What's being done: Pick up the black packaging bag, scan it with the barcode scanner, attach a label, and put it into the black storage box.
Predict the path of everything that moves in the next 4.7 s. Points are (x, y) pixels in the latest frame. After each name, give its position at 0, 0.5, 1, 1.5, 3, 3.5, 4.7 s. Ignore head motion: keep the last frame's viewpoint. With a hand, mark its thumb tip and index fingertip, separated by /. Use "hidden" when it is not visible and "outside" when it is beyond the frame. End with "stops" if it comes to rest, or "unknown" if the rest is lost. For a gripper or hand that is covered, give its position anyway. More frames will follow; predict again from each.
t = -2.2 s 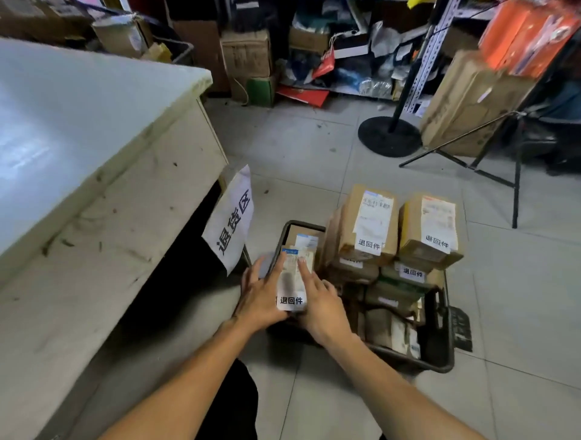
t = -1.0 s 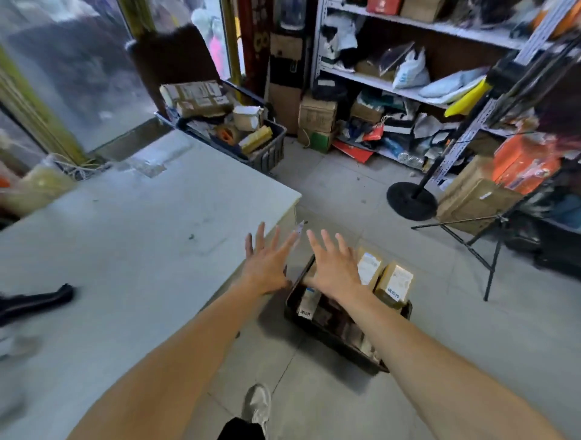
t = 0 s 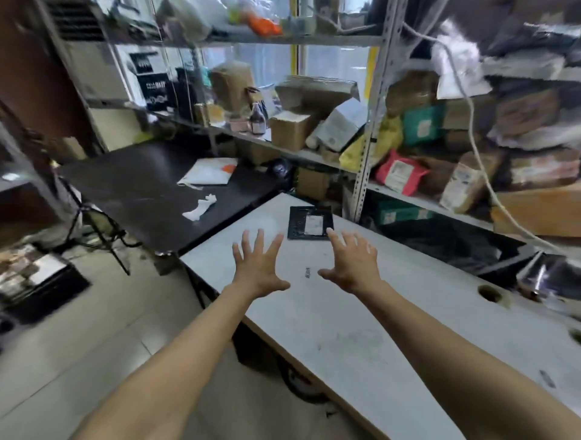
black bubble packaging bag: (310, 223) (310, 223) (308, 217) (322, 227) (565, 352) outside outside
left hand: (289, 281)/(279, 230) (299, 237)/(289, 205) (312, 231)/(301, 211) (323, 240)/(313, 219) (537, 343)/(546, 329) outside outside
right hand: (318, 269)/(331, 228) (313, 231)/(330, 210) (311, 226)/(330, 215) (325, 235)/(334, 216) outside outside outside

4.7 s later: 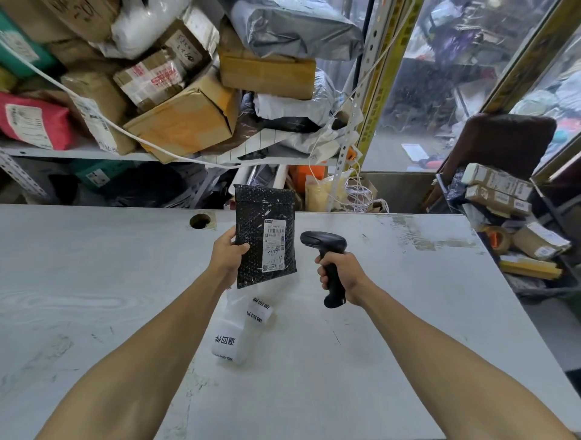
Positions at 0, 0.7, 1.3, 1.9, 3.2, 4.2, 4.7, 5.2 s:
black bubble packaging bag: (265, 236) (229, 242) (167, 311) (160, 307) stops
black barcode scanner: (330, 263) (312, 264) (298, 279) (297, 288) stops
strip of white labels: (238, 327) (238, 327) (238, 327) (238, 317) (245, 309) stops
white return label sticker: hidden hidden hidden hidden hidden (172, 321) (145, 340) (124, 335)
left hand: (246, 249)/(252, 225) (203, 259)/(207, 238) (136, 322)/(139, 305) (218, 344)/(215, 325) (217, 346)/(220, 327) (171, 326)/(174, 328) (130, 343)/(132, 342) (116, 332)/(116, 323)
right hand: (322, 265)/(319, 264) (302, 272)/(304, 265) (291, 290)/(304, 271) (228, 347)/(228, 337) (222, 339)/(227, 341) (173, 328)/(179, 316) (157, 327)/(159, 335) (128, 317)/(134, 322)

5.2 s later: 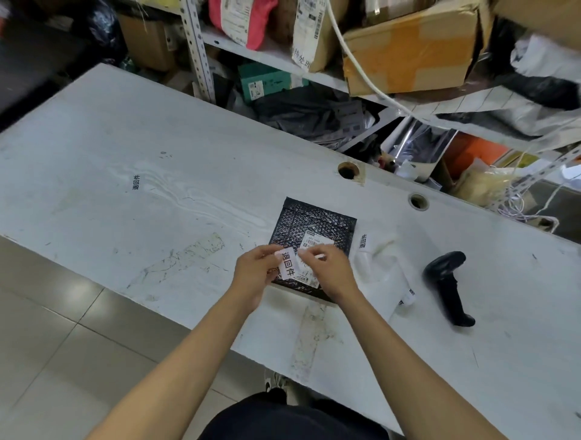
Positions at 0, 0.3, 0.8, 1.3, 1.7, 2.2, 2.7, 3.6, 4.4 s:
black bubble packaging bag: (311, 247) (311, 247) (311, 247) (311, 247) (312, 243) (303, 255) (381, 331) outside outside
white return label sticker: (288, 264) (289, 270) (280, 275) (278, 277) (281, 276) (274, 289) (327, 365) outside outside
left hand: (280, 258)/(282, 249) (280, 263)/(272, 253) (274, 263)/(260, 249) (275, 263)/(264, 257) (273, 265)/(270, 235) (270, 271)/(281, 228) (325, 341)/(347, 287) outside outside
right hand: (298, 250)/(300, 256) (290, 271)/(298, 281) (284, 273)/(302, 281) (278, 266)/(292, 271) (295, 272)/(334, 250) (304, 272)/(345, 242) (373, 360)/(427, 305) outside outside

